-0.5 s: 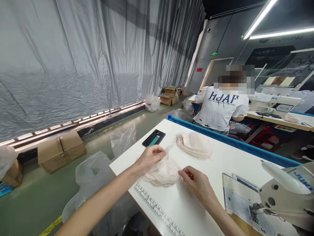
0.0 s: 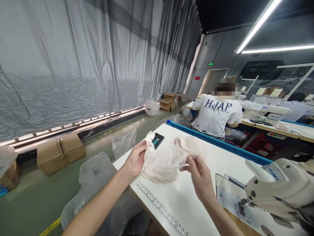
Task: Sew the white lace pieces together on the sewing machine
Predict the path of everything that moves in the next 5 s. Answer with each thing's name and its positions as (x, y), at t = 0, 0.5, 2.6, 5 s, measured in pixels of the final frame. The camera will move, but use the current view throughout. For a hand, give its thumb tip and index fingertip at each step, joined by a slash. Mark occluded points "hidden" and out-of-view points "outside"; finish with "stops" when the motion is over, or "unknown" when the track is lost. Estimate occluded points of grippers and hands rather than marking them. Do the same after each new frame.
white lace piece: (158, 156) (171, 174) (219, 224) (219, 224)
left hand: (149, 144)/(149, 142) (185, 169)/(188, 167) unknown

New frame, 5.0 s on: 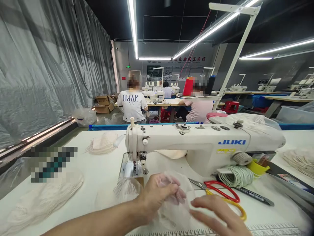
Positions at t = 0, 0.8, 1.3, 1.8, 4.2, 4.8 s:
white lace piece: (124, 192) (124, 192) (124, 192) (124, 192) (119, 207) (117, 210)
sheer white mesh piece: (174, 205) hidden outside outside (91, 233) (97, 231)
left hand: (183, 183)/(178, 183) outside outside (156, 216)/(160, 218) (104, 199)/(98, 205) (99, 203)/(91, 208)

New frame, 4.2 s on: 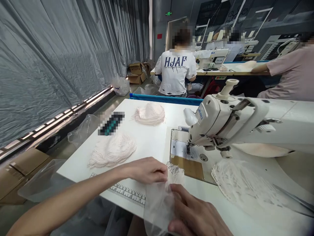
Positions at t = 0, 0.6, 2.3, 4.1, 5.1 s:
white lace piece: (173, 184) (170, 188) (170, 190) (188, 167) (193, 164)
sheer white mesh piece: (159, 206) (164, 206) (167, 197) (185, 172) (191, 170)
left hand: (166, 178)/(161, 182) (161, 179)/(154, 181) (168, 169)/(167, 165) (194, 158)/(185, 156) (187, 168)/(184, 171)

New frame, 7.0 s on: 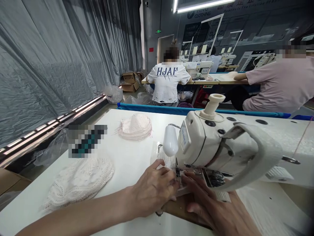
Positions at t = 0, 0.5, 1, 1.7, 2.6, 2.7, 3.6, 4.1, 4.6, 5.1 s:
white lace piece: (173, 172) (169, 168) (169, 167) (160, 169) outside hidden hidden hidden hidden hidden
sheer white mesh piece: (167, 172) (162, 168) (162, 167) (151, 167) hidden hidden hidden hidden hidden hidden
left hand: (179, 195)/(176, 184) (181, 203)/(172, 198) (180, 200)/(173, 194) (171, 212)/(164, 186) unknown
right hand: (188, 199)/(183, 178) (187, 220)/(182, 193) unknown

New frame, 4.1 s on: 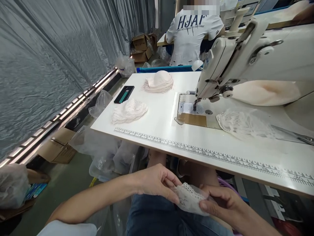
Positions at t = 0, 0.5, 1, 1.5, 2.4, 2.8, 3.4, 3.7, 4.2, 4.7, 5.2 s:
white lace piece: (190, 197) (190, 194) (189, 193) (190, 191) (188, 192) (187, 192) (189, 192) (189, 192) (188, 187) (189, 186) (184, 124)
sheer white mesh piece: (189, 205) (188, 201) (189, 200) (190, 199) (189, 199) (189, 198) (191, 199) (191, 198) (189, 194) (191, 192) (177, 128)
left hand: (185, 208)/(187, 196) (186, 195)/(186, 191) (185, 198)/(189, 187) (190, 191)/(187, 192) (191, 190)/(188, 190) (190, 190)/(187, 191) (190, 190)/(190, 191) (191, 186)/(190, 188) (189, 181)/(188, 188) (191, 179)/(190, 181) (195, 114)/(192, 115)
right hand: (198, 203)/(205, 214) (197, 197)/(203, 206) (189, 193)/(192, 199) (190, 190)/(194, 199) (193, 191)/(191, 192) (191, 186)/(192, 190) (192, 182)/(193, 189) (192, 182)/(193, 188) (191, 184)/(192, 177) (192, 180)/(191, 177) (214, 119)/(206, 119)

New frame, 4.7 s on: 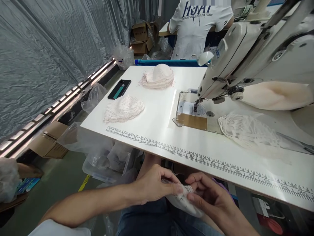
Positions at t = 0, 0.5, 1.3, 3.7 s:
white lace piece: (184, 198) (183, 126) (195, 126) (188, 101)
sheer white mesh piece: (185, 205) (175, 130) (191, 131) (174, 104)
left hand: (187, 191)/(185, 191) (195, 115)/(192, 116) (193, 115)/(194, 118) (192, 115)/(191, 118)
right hand: (188, 192)/(186, 185) (217, 123)/(207, 122) (204, 130)/(199, 121) (200, 129)/(199, 115)

